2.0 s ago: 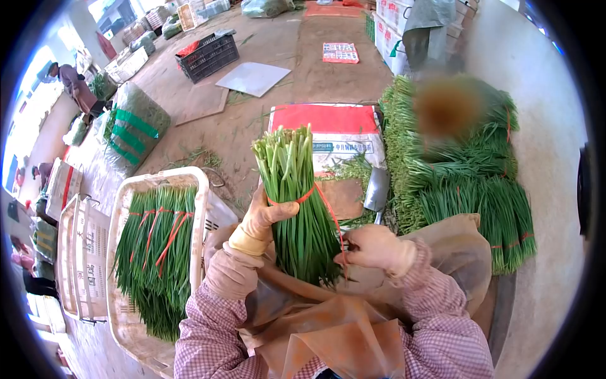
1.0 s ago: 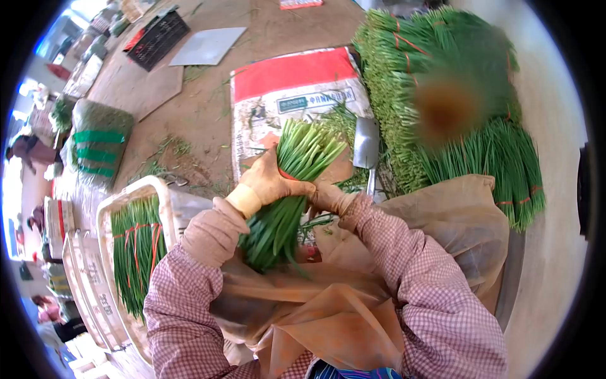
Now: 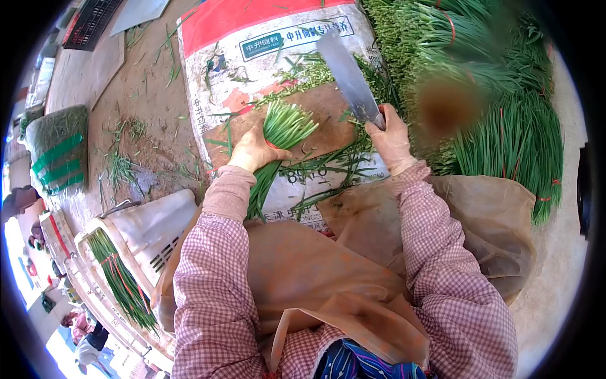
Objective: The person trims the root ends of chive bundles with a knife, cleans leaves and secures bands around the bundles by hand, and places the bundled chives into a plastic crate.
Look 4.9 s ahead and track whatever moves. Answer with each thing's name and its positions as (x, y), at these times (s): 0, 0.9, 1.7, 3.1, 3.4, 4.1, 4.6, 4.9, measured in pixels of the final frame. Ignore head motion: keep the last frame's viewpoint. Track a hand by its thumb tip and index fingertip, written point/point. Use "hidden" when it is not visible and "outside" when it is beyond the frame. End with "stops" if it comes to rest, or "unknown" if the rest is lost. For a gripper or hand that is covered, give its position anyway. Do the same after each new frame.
chive bundle with red band: (273, 152) (263, 159) (259, 163) (277, 335) (264, 365) (281, 350) (268, 345) (288, 349)
steel cleaver: (351, 81) (319, 115) (290, 101) (375, 113) stops
left hand: (288, 155)/(264, 121) (309, 150)/(276, 114) (301, 143)/(284, 123) outside/(193, 315) outside/(232, 337) (308, 373)/(250, 309) (268, 368)/(230, 298) outside/(270, 333)
right hand: (369, 120)/(373, 109) (352, 153)/(359, 154) (316, 128)/(324, 129) (293, 321)/(286, 229) (302, 366)/(288, 336) unknown

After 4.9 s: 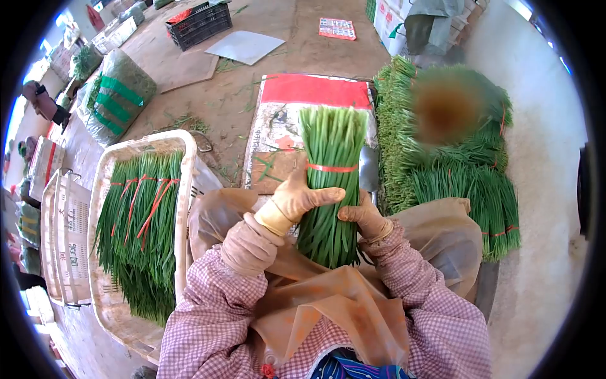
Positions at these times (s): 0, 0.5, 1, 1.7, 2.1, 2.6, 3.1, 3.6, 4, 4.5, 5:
chive bundle with red band: (331, 185) (301, 166) (260, 156) (101, 231) (97, 240) (118, 181) (149, 170) stops
left hand: (345, 192)/(335, 153) (298, 148)/(291, 125) (265, 139)/(238, 102) (76, 257)/(79, 252) (72, 251)/(76, 243) (102, 216)/(112, 208) (119, 262)/(125, 264) (120, 261)/(124, 264) (140, 268)/(147, 267) (140, 264)/(139, 263) (133, 266)/(136, 264)
right hand: (339, 211)/(329, 182) (320, 248)/(309, 223) (322, 186)/(340, 100) (284, 216)/(278, 204) (219, 174)/(221, 147) (144, 176)/(124, 152) (174, 176)/(155, 156) stops

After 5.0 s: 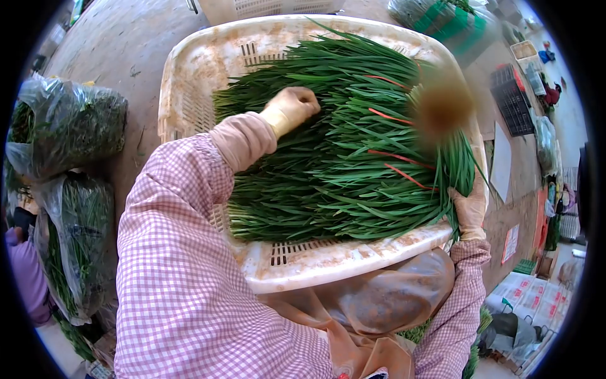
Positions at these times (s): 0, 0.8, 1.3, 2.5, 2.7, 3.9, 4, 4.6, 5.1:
chive bundle with red band: (454, 156) (443, 147) (447, 144) (448, 143) (448, 144) (452, 154) (452, 154) (448, 151) (449, 150)
left hand: (315, 107)/(315, 108) (318, 178)/(310, 179) (341, 259)/(331, 250) (309, 214)/(295, 204) (320, 210)/(308, 201) (338, 231)/(326, 226) (334, 233)/(326, 230) (397, 233)/(378, 223) (381, 253)/(369, 253)

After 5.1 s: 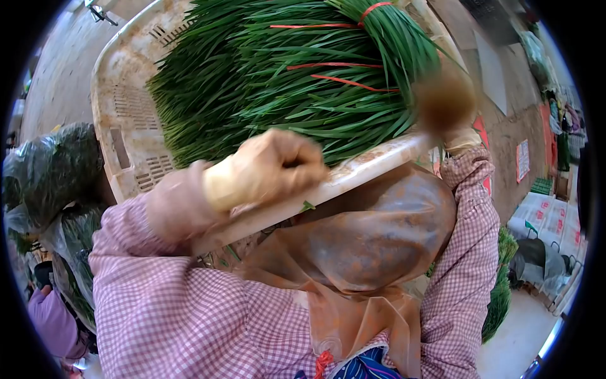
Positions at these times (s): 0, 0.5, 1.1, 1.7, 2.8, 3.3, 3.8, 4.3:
chive bundle with red band: (403, 45) (393, 32) (396, 37) (399, 37) (397, 35) (401, 40) (395, 33) (399, 38)
left hand: (322, 181)/(309, 184) (280, 268)/(295, 249) (212, 214)/(205, 184) (202, 236)/(195, 239) (204, 234)/(199, 239) (214, 197)/(210, 192) (178, 237)/(177, 240) (176, 235)/(174, 237)

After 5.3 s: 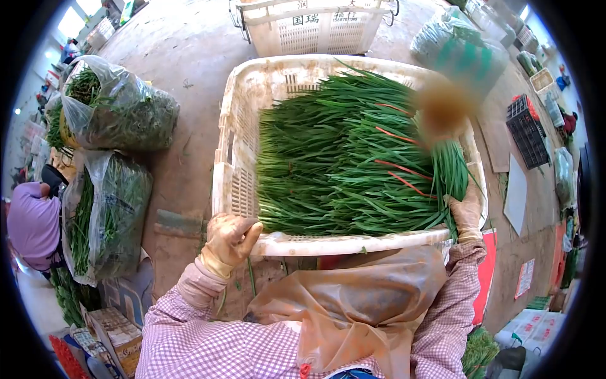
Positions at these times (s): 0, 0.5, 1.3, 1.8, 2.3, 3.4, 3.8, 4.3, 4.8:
left hand: (260, 226)/(255, 226) (328, 142)/(322, 142) (339, 129)/(337, 141) (345, 141)/(340, 144) (414, 326)/(406, 314) (420, 306)/(408, 303) (420, 311)/(413, 306) (329, 171)/(325, 174) (342, 156)/(330, 158)

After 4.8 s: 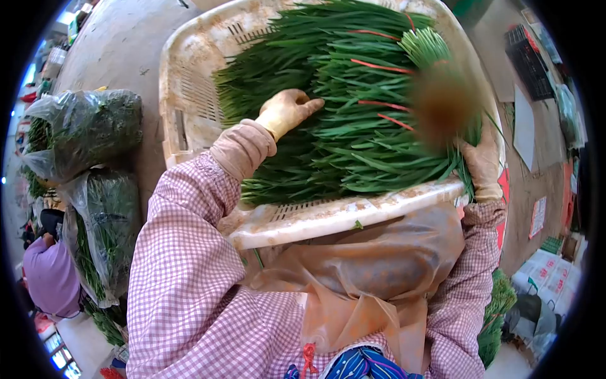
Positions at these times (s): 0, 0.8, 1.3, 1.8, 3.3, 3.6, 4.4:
chive bundle with red band: (447, 90) (449, 90) (450, 89) (447, 89) (309, 182) (318, 182) (314, 183)
left hand: (317, 103)/(304, 107) (354, 130)/(341, 121) (352, 143)/(338, 144) (376, 325)/(372, 309) (272, 214)/(288, 154) (276, 209)/(276, 168) (277, 208)/(281, 159)
right hand: (457, 135)/(476, 108) (456, 135)/(476, 108) (455, 136)/(474, 109) (457, 136)/(476, 110) (447, 124)/(441, 95) (476, 183)/(475, 169) (398, 163)/(397, 155)

